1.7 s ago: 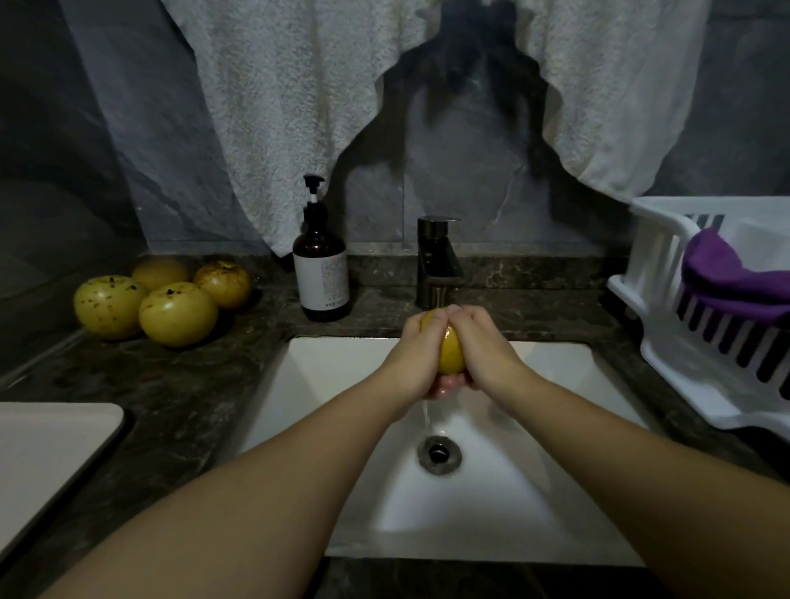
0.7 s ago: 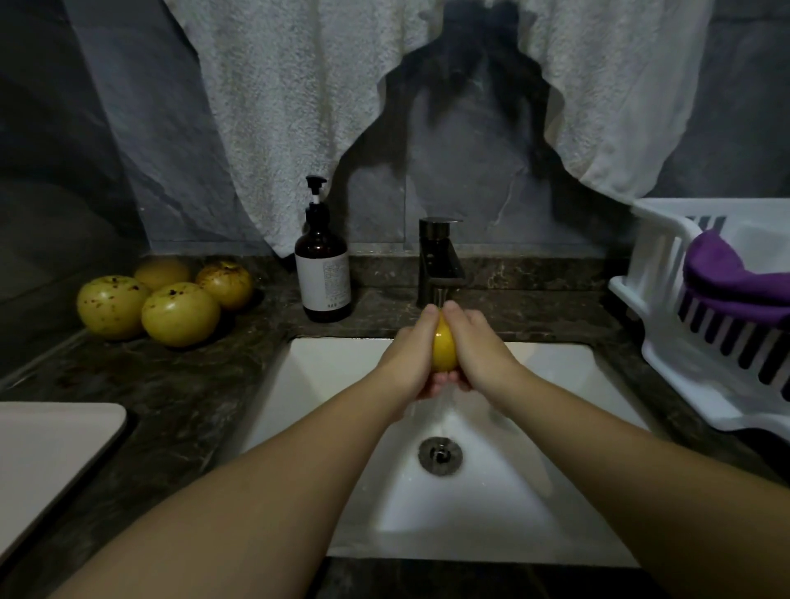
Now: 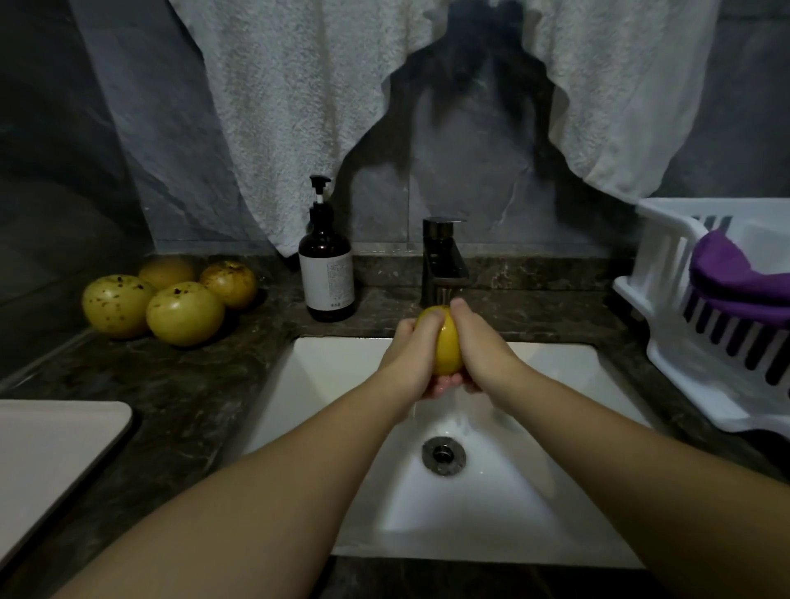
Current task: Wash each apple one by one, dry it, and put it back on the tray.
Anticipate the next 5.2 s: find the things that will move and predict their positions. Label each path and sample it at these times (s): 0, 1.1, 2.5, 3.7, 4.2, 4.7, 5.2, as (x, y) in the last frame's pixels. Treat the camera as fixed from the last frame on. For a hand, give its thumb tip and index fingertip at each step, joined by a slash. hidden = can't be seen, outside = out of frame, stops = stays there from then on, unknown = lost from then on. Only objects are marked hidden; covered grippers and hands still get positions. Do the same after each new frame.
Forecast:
left hand: (438, 307)/(440, 325) (422, 298)/(439, 329) (430, 306)/(443, 319) (441, 300)/(462, 330) (424, 308)/(432, 305) (447, 309)/(441, 307) (442, 307)/(439, 309)
right hand: (454, 298)/(441, 322) (429, 309)/(442, 312) (436, 352)/(441, 307) (446, 296)/(447, 329) (442, 316)/(449, 295) (456, 300)/(453, 307) (457, 292)/(443, 329)

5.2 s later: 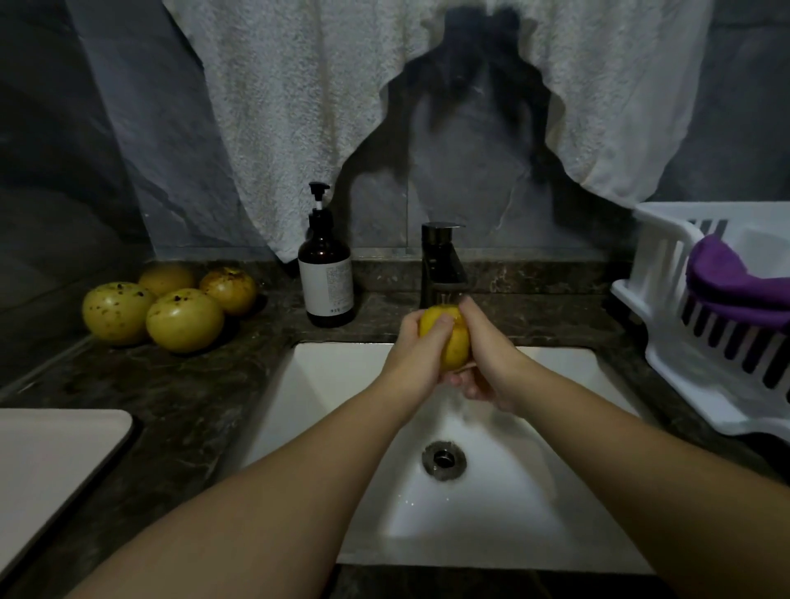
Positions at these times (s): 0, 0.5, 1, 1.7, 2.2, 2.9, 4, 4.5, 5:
left hand: (441, 312)/(438, 314) (433, 308)/(445, 328) (425, 304)/(437, 319) (435, 305)/(441, 321) (433, 303)/(446, 327) (432, 307)/(447, 335) (429, 306)/(441, 321) (455, 327)/(458, 341) (450, 318)/(453, 334)
right hand: (456, 297)/(442, 333) (441, 310)/(439, 321) (438, 303)/(440, 323) (446, 301)/(439, 321) (445, 305)/(444, 324) (441, 311)/(439, 318) (431, 314)/(452, 297) (441, 340)/(454, 289) (426, 250)/(423, 224)

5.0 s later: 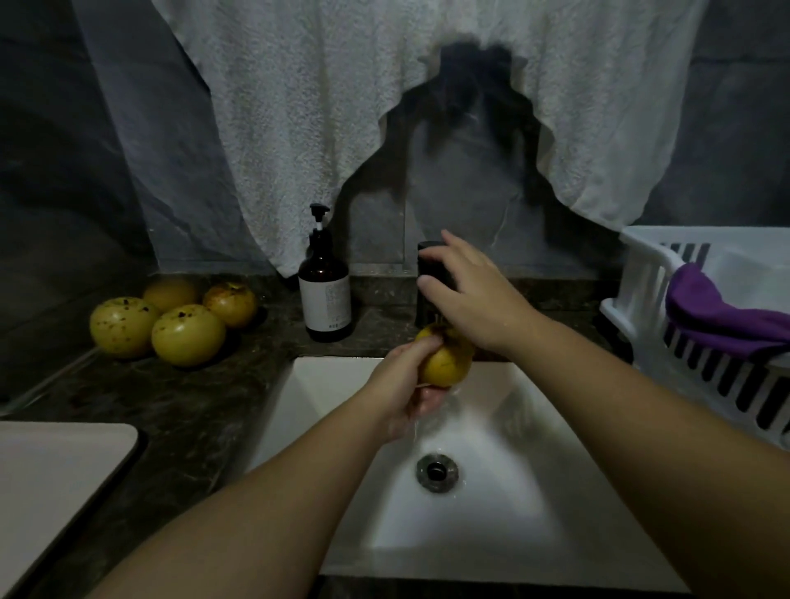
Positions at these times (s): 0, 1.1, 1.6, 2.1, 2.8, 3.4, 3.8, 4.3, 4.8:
yellow apple with brown blemishes: (443, 356) (461, 355) (470, 348) (471, 343) (417, 368) (129, 376) outside outside outside
left hand: (443, 336)/(446, 351) (418, 341)/(432, 383) (415, 341)/(427, 375) (420, 346)/(430, 374) (411, 339)/(411, 367) (58, 340)/(101, 367) outside outside outside
right hand: (420, 273)/(418, 247) (435, 379)/(464, 318) (444, 369)/(477, 314) (442, 366)/(476, 311) (400, 408)/(411, 320) (72, 403)/(161, 313) outside outside outside

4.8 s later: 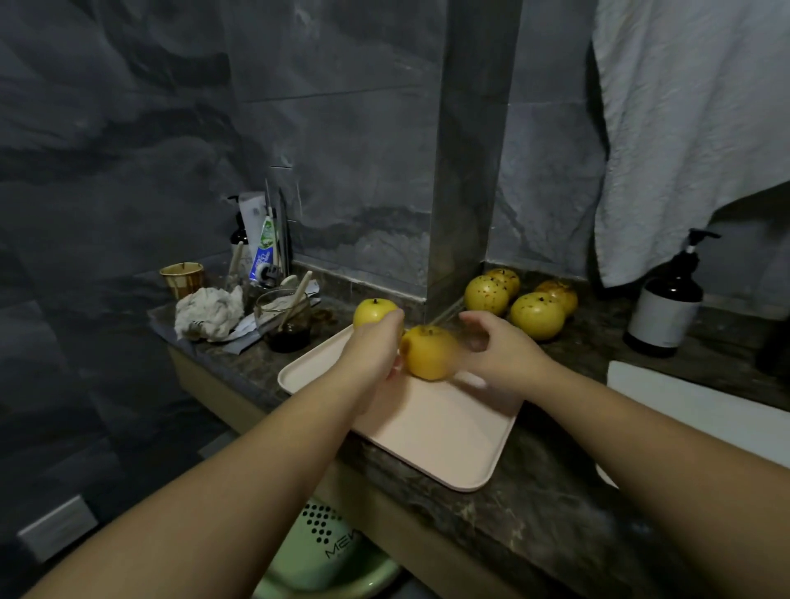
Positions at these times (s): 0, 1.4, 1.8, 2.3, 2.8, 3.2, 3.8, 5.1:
smooth yellow-green apple: (537, 316) (608, 332) (770, 399) outside outside outside outside outside
left hand: (404, 306)/(408, 331) (609, 291)/(592, 318) outside/(752, 397) outside outside outside outside outside
right hand: (443, 357)/(458, 310) (597, 354)/(624, 311) (767, 426)/outside outside outside outside outside outside

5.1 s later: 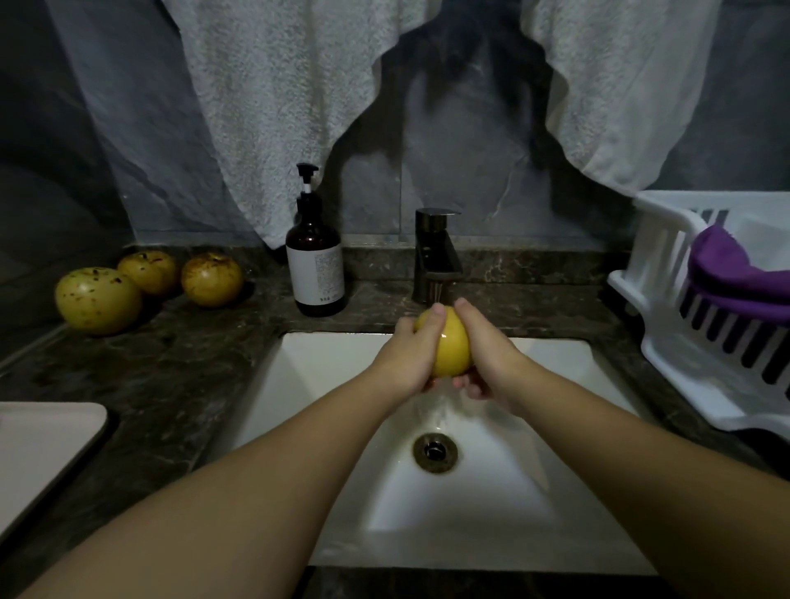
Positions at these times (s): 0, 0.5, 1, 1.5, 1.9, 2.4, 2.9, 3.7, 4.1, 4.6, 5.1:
left hand: (438, 300)/(434, 325) (442, 303)/(439, 313) (451, 304)/(437, 307) (445, 300)/(444, 310) (449, 305)/(444, 314) (443, 303)/(444, 313) (445, 305)/(437, 309) stops

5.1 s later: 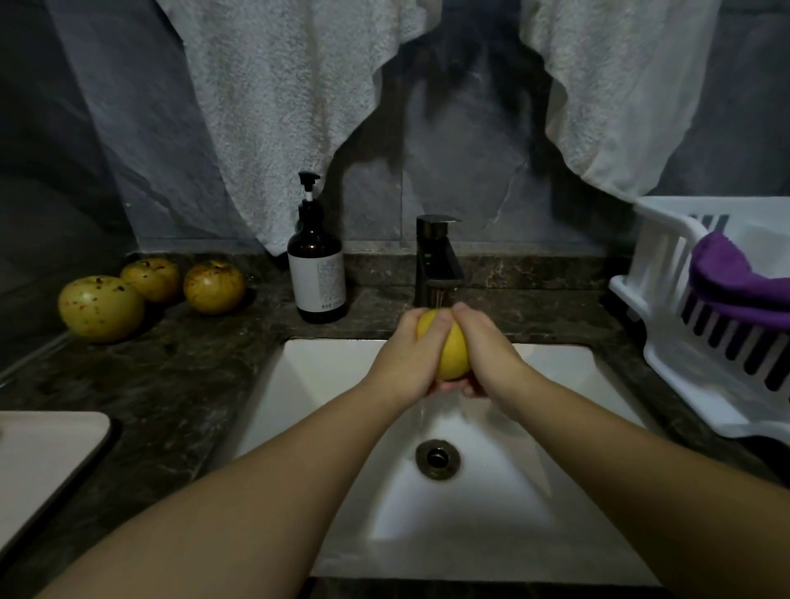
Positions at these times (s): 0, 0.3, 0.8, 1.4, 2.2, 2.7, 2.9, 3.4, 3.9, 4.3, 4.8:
smooth yellow-green apple: (446, 343) (444, 341) (444, 347) (440, 345) (431, 343) (434, 342) (432, 346) (432, 347) (427, 337) (422, 339) (430, 340)
left hand: (444, 309)/(438, 311) (449, 309)/(440, 309) (449, 310)/(439, 317) (443, 309)/(435, 313) (431, 303)/(430, 312) (434, 302)/(426, 320) (422, 295)/(434, 327) (432, 305)/(431, 326) (426, 298)/(417, 319) (417, 296)/(420, 318) (408, 302)/(444, 342)
right hand: (450, 303)/(444, 320) (452, 300)/(440, 327) (451, 305)/(442, 326) (453, 303)/(442, 325) (449, 295)/(434, 322) (450, 293)/(437, 325) (439, 292)/(436, 324) (442, 295)/(431, 323) (443, 291)/(431, 312) (430, 299)/(429, 323) (421, 357)/(421, 300)

